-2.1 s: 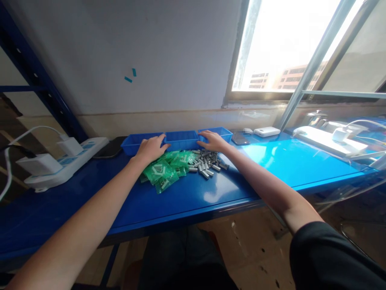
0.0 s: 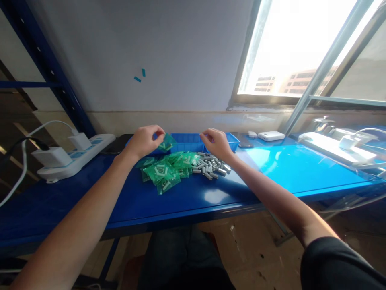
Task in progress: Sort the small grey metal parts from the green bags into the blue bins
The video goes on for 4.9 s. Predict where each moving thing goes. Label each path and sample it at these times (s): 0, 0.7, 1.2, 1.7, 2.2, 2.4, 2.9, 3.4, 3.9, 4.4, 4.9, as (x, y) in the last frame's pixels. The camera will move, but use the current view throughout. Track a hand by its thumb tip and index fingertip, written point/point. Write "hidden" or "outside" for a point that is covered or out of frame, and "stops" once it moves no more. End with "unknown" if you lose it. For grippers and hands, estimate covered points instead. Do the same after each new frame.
green plastic bag of parts: hidden hidden (188, 158) (190, 157) (181, 133) (149, 116) hidden hidden hidden hidden hidden
green plastic bag of parts: hidden hidden hidden hidden hidden hidden (190, 162) (180, 137) hidden hidden hidden
green plastic bag of parts: hidden hidden hidden hidden hidden hidden hidden hidden (192, 160) (188, 157) (191, 150)
left hand: (164, 138)/(164, 137) (189, 155)/(188, 155) (174, 145)/(177, 142) (174, 147)/(175, 144) (180, 130)/(181, 134) (150, 127)/(149, 119) (177, 148)/(180, 147) (174, 133)/(176, 127) (174, 144)/(174, 139) (188, 153)/(187, 149) (190, 153)/(188, 151)
right hand: (200, 135)/(200, 141) (192, 148)/(185, 143) (185, 163)/(181, 151) (194, 159)/(189, 154) (192, 143)/(184, 142) (192, 141)/(188, 136) (185, 164)/(181, 163) (191, 142)/(186, 137) (195, 160)/(190, 157) (193, 151)/(187, 147) (190, 156)/(186, 146)

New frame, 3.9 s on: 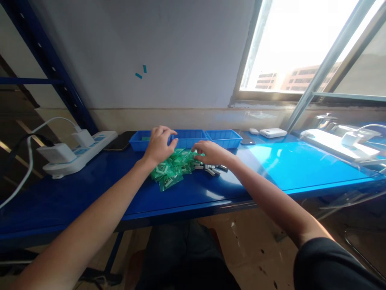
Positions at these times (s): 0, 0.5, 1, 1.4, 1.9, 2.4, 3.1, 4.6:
green plastic bag of parts: (194, 155) (190, 153) (193, 145) (148, 125) hidden hidden hidden hidden
green plastic bag of parts: hidden hidden hidden hidden (176, 148) (189, 135) hidden hidden
left hand: (176, 140)/(176, 135) (190, 148)/(189, 145) (192, 148)/(190, 147) (151, 127)/(151, 122) (175, 145)/(175, 145) (189, 136)/(192, 142) (173, 146)/(173, 137) (156, 130)/(159, 126)
right hand: (197, 156)/(192, 152) (196, 146)/(189, 143) (193, 151)/(189, 141) (190, 147)/(189, 139) (186, 151)/(186, 149) (195, 137)/(190, 137) (185, 156)/(182, 147) (184, 155)/(182, 147)

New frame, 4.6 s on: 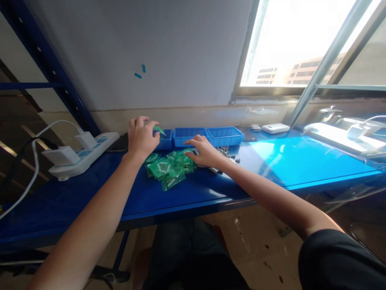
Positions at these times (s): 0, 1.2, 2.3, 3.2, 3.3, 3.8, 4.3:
green plastic bag of parts: hidden hidden hidden (150, 184) (150, 184) (146, 184) (160, 114)
left hand: (158, 129)/(160, 124) (159, 129)/(154, 121) (164, 131)/(162, 126) (156, 129)/(155, 124) (156, 130)/(155, 126) (156, 133)/(155, 135) unknown
right hand: (187, 153)/(184, 145) (189, 148)/(188, 141) (191, 146)/(189, 145) (186, 155)/(184, 154) (186, 155)/(184, 154) (152, 191)/(144, 173) (168, 124)/(160, 121)

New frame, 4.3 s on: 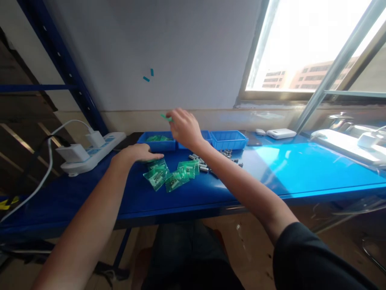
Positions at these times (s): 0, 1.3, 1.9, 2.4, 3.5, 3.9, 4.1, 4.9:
green plastic bag of parts: (157, 178) (162, 181) (179, 122) hidden hidden hidden hidden hidden
green plastic bag of parts: (176, 180) (176, 180) (176, 180) (176, 180) (160, 121) hidden hidden hidden
green plastic bag of parts: (189, 169) (189, 169) (189, 169) (189, 169) (188, 172) (182, 174) (177, 171) hidden
right hand: (174, 128)/(166, 125) (160, 194)/(164, 180) (184, 129)/(180, 119) (166, 151)/(168, 142) (162, 128)/(164, 124) (182, 147)/(182, 143) (183, 145)/(183, 143) (184, 173)/(177, 160)

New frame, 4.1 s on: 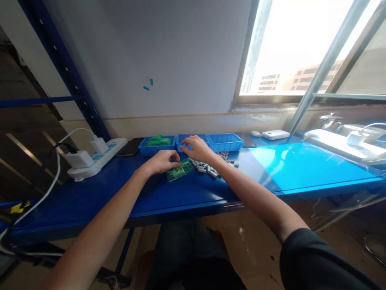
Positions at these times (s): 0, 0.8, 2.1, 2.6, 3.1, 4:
green plastic bag of parts: (187, 165) (183, 166) (155, 141) hidden hidden hidden
left hand: (182, 166)/(178, 163) (159, 140)/(159, 141) (171, 143)/(172, 144) (181, 145)/(181, 137) (186, 153)/(191, 148) (186, 159)/(181, 160)
right hand: (181, 148)/(181, 146) (182, 174)/(176, 163) (190, 162)/(187, 159) (193, 163)/(188, 162) (204, 142)/(203, 140) (197, 145)/(200, 140)

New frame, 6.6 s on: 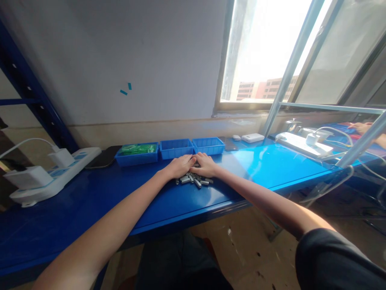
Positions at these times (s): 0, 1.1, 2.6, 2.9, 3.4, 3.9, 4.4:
pile of small grey metal parts: (194, 177) (183, 178) (174, 178) stops
left hand: (195, 159)/(195, 159) (186, 168)/(187, 165) (169, 160)/(167, 158) (170, 161)/(168, 158) (172, 164)/(170, 162) (174, 161)/(174, 157) (172, 157)/(169, 150)
right hand: (189, 169)/(191, 161) (186, 189)/(181, 161) (189, 157)/(185, 158) (192, 143)/(193, 141) (188, 149)/(191, 144) (169, 155)/(172, 153) (170, 159)/(173, 154)

